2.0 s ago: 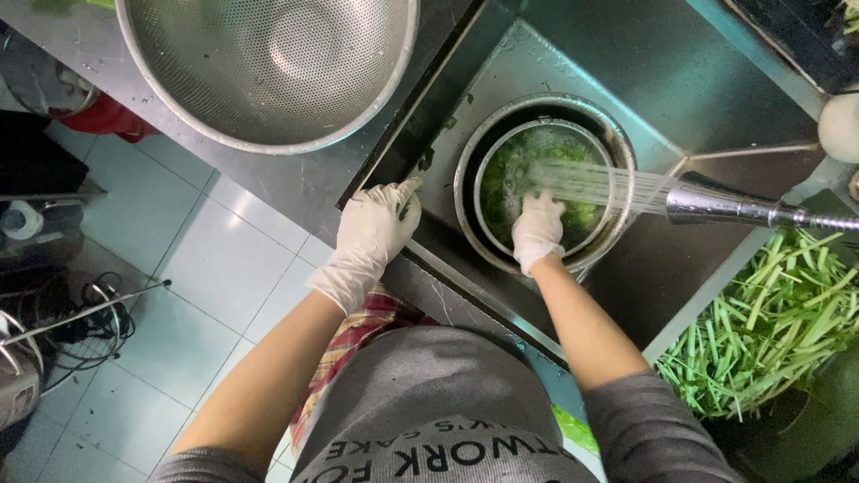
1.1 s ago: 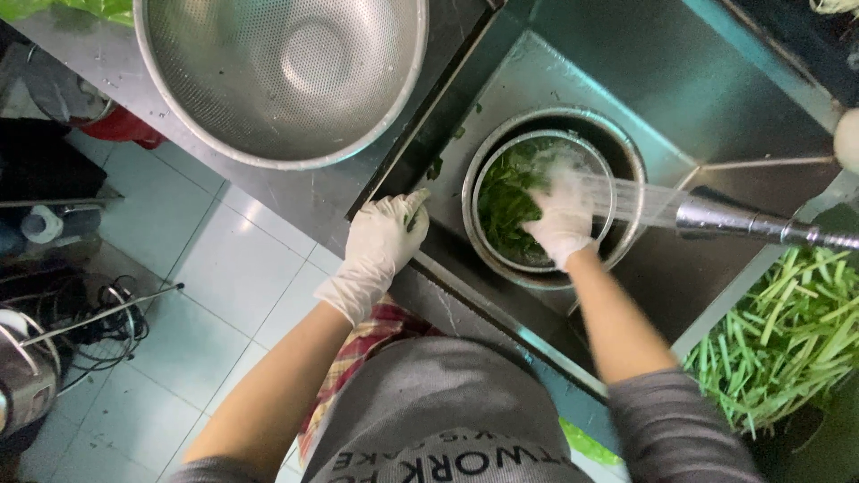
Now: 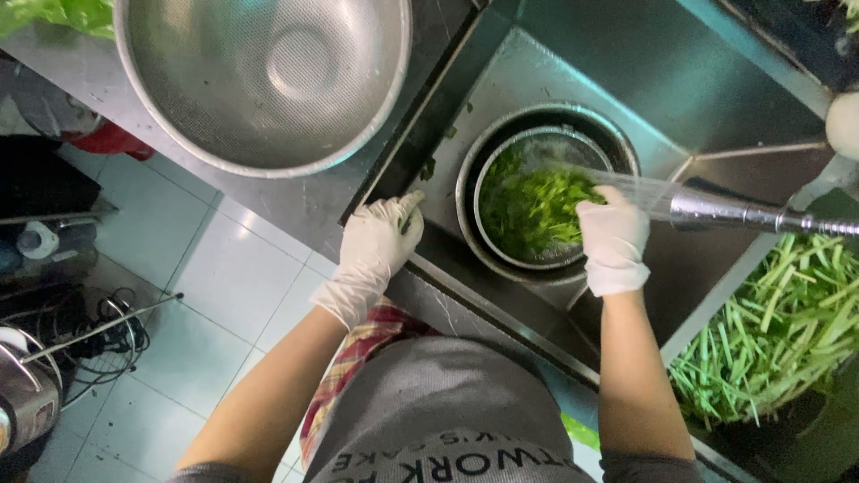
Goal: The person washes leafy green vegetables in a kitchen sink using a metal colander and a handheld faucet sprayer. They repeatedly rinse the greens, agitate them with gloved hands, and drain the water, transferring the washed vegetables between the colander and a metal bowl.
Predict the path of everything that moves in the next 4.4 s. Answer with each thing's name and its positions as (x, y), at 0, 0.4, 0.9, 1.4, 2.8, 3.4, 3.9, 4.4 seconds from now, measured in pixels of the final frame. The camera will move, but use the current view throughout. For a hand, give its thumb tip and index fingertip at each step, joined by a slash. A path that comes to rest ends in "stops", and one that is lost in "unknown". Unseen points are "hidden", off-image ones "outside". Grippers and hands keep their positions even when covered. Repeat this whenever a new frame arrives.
chopped leafy greens: (541, 205) (548, 200) (538, 196) (552, 208) (525, 196) (534, 211) (532, 186) (543, 207)
left hand: (414, 219)/(418, 205) (412, 219)/(416, 204) (409, 219)/(413, 208) (415, 220)/(415, 209) (414, 219)/(411, 218) (415, 217)/(414, 213) (415, 216)/(418, 204) (553, 227)/(545, 219)
right hand: (578, 208)/(585, 193) (490, 203)/(499, 183) (508, 220)/(524, 201) (578, 205)/(580, 184) (502, 232)/(506, 188) (541, 199)/(583, 174) (500, 225)/(506, 197) (683, 203)/(663, 177)

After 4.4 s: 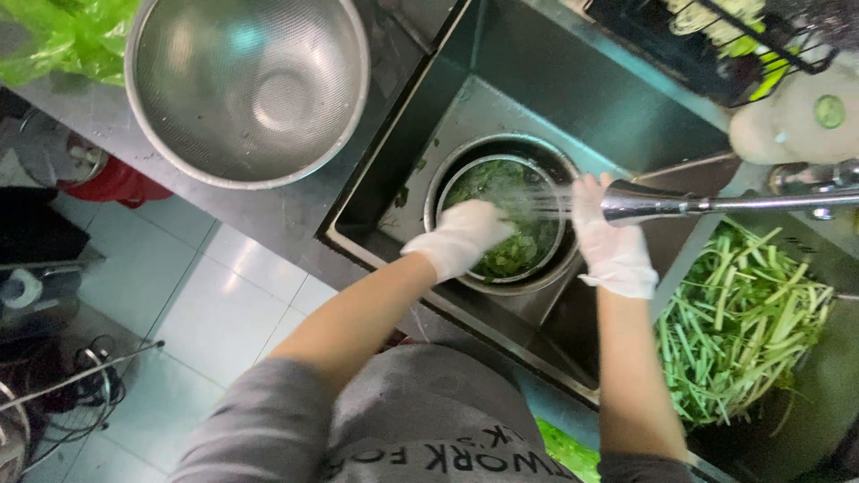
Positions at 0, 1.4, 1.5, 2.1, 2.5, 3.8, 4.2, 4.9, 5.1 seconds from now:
small metal mesh colander: (501, 219) (501, 219) (501, 219) (501, 219) (501, 219) (502, 220) (500, 214) (525, 208) (521, 209)
chopped leafy greens: (503, 221) (489, 217) (488, 214) (503, 226) (500, 224) (500, 224) (493, 214) (512, 205) (511, 206)
chrome faucet sprayer: (647, 204) (643, 218) (644, 221) (641, 212) stops
left hand: (508, 233)/(503, 229) (510, 193)/(528, 194) (509, 197)/(527, 198) (498, 195)/(497, 199) (429, 212)/(433, 198) (461, 211)/(442, 195) (447, 237)/(446, 216) (403, 214)/(410, 189) (408, 214)/(413, 190)
right hand: (619, 208)/(601, 187) (597, 212)/(645, 190) (596, 219)/(645, 196) (576, 227)/(617, 198) (832, 209)/(819, 195) (567, 236)/(580, 230) (543, 235)/(558, 233) (573, 264)/(581, 249) (573, 254)/(580, 241)

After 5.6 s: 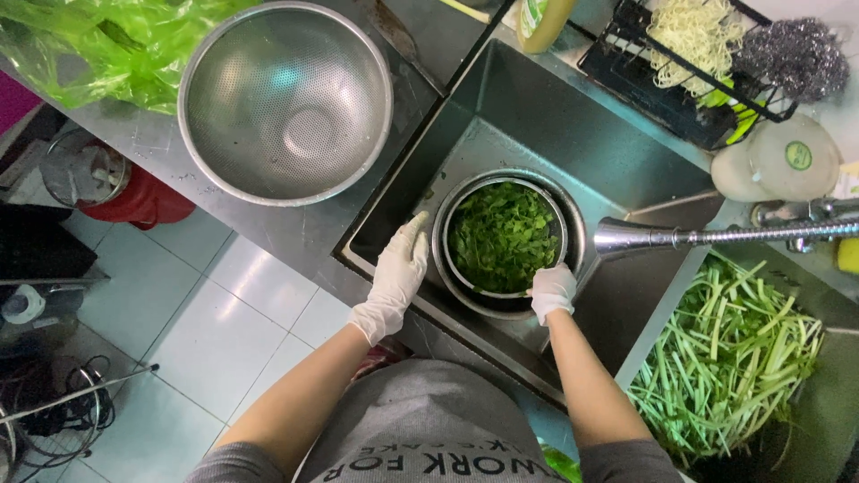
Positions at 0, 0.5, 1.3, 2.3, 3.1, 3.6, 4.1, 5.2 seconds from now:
small metal mesh colander: (505, 237) (540, 250) (528, 239) (529, 248) (544, 242) (510, 240) (530, 228) (548, 170)
chopped leafy greens: (503, 237) (528, 247) (520, 240) (514, 248) (543, 240) (510, 241) (523, 228) (547, 174)
left hand: (424, 236)/(428, 213) (428, 239)/(433, 216) (427, 238)/(432, 215) (427, 235)/(431, 210) (429, 235)/(433, 212) (427, 237)/(431, 213) (429, 238)/(435, 211) (448, 256)/(457, 236)
right hand: (541, 285)/(551, 282) (585, 294)/(589, 286) (564, 276)/(566, 274) (564, 293)/(573, 286) (586, 284)/(591, 280) (542, 280)/(553, 281) (551, 297)/(562, 287) (530, 293)/(524, 291)

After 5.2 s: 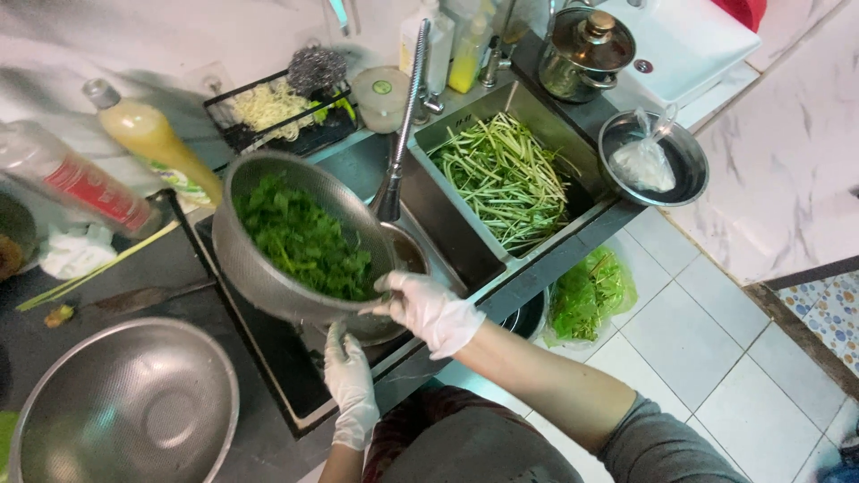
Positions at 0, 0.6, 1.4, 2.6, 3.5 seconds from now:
small metal mesh colander: (303, 239) (272, 192) (267, 205) (343, 248) (247, 252)
chopped leafy greens: (303, 241) (285, 231) (258, 215) (337, 249) (249, 240)
left hand: (347, 339)/(336, 325) (347, 343)/(336, 325) (348, 339)/(338, 322) (310, 400)/(291, 379) (294, 412)/(286, 391)
right hand: (385, 286)/(383, 290) (372, 217)/(373, 219) (349, 255)/(358, 248) (399, 272)/(394, 278) (348, 278)/(371, 267)

